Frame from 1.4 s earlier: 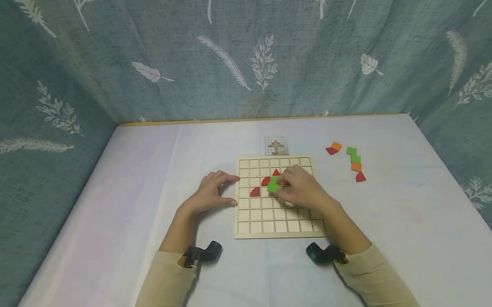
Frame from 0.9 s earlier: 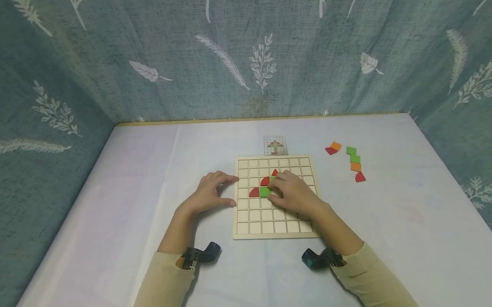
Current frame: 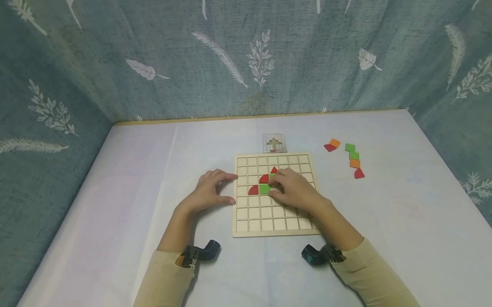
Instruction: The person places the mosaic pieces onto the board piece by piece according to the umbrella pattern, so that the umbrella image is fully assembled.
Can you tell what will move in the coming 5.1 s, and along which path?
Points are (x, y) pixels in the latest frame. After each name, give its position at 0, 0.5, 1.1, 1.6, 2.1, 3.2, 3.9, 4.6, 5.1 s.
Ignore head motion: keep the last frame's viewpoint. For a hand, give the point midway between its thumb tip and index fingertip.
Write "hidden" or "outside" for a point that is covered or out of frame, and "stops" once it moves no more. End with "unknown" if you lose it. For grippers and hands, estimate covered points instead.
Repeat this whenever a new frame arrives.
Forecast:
orange square tile: (354, 163) (354, 163) (354, 163) (353, 164) (341, 165) (295, 171) (275, 189) stops
right hand: (264, 189) (291, 176) (342, 164) (346, 165) (335, 163) (287, 174) (269, 191) (284, 176) (300, 165)

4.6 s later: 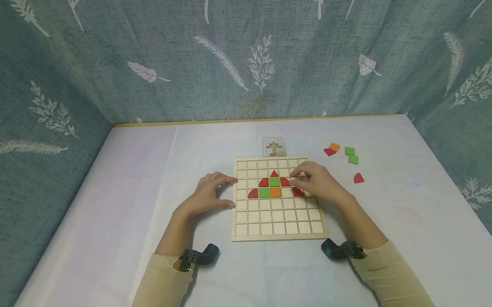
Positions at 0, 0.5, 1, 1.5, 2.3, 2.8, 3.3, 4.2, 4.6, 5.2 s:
green square tile: (354, 159) (354, 159) (354, 159) (354, 159) (350, 159) (342, 162) (322, 166) (297, 187) (290, 190) (286, 193)
right hand: (284, 180) (300, 168) (319, 160) (336, 154) (345, 159) (336, 162) (316, 169) (292, 188) (283, 191) (280, 193)

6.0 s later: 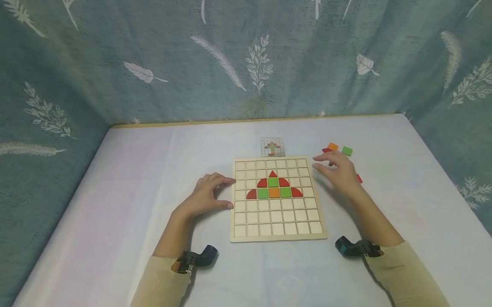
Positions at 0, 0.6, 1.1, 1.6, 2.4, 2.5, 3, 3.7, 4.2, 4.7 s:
green square tile: (347, 151) (347, 151) (343, 155) (339, 160) (318, 163) (315, 165) (296, 176) (278, 200) (275, 204) (275, 204)
right hand: (308, 163) (341, 150) (338, 155) (335, 161) (313, 166) (310, 167) (291, 178) (273, 200) (270, 205) (271, 206)

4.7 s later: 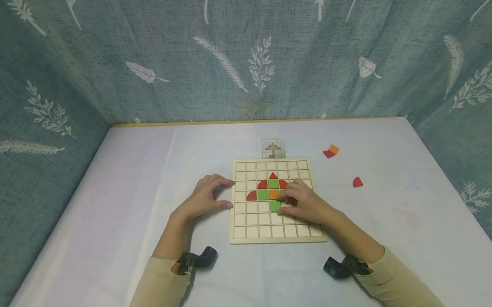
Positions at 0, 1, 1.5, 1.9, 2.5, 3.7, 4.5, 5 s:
orange square tile: (334, 149) (334, 149) (334, 149) (334, 149) (337, 153) (309, 178) (279, 215) (275, 218)
right hand: (271, 207) (290, 177) (311, 163) (327, 153) (328, 153) (302, 178) (276, 214) (271, 222)

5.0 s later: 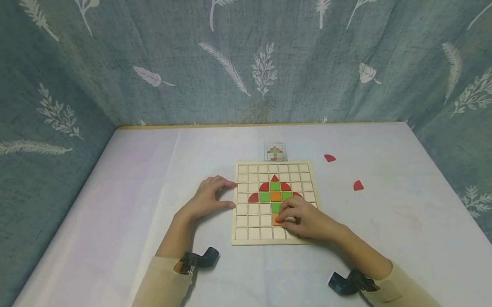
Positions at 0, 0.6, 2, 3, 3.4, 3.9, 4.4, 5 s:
red quarter-circle tile: (358, 186) (358, 186) (358, 186) (338, 196) (337, 191) (328, 192) (313, 200) (304, 207)
right hand: (273, 224) (280, 213) (347, 185) (330, 196) (326, 193) (316, 195) (301, 203) (293, 211)

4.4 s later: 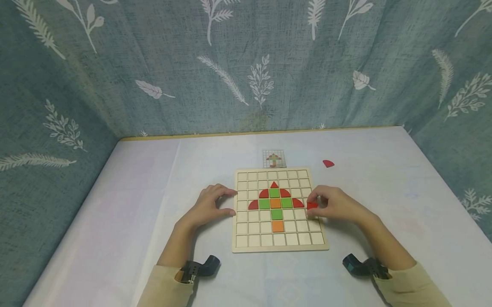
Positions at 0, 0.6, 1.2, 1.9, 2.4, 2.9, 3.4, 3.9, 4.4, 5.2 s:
red quarter-circle tile: (312, 206) (303, 213) (291, 225) (280, 237) stops
right hand: (301, 209) (292, 217) (280, 228) (269, 240) (269, 241) (270, 239) (275, 227) (285, 211) (300, 193) (314, 172)

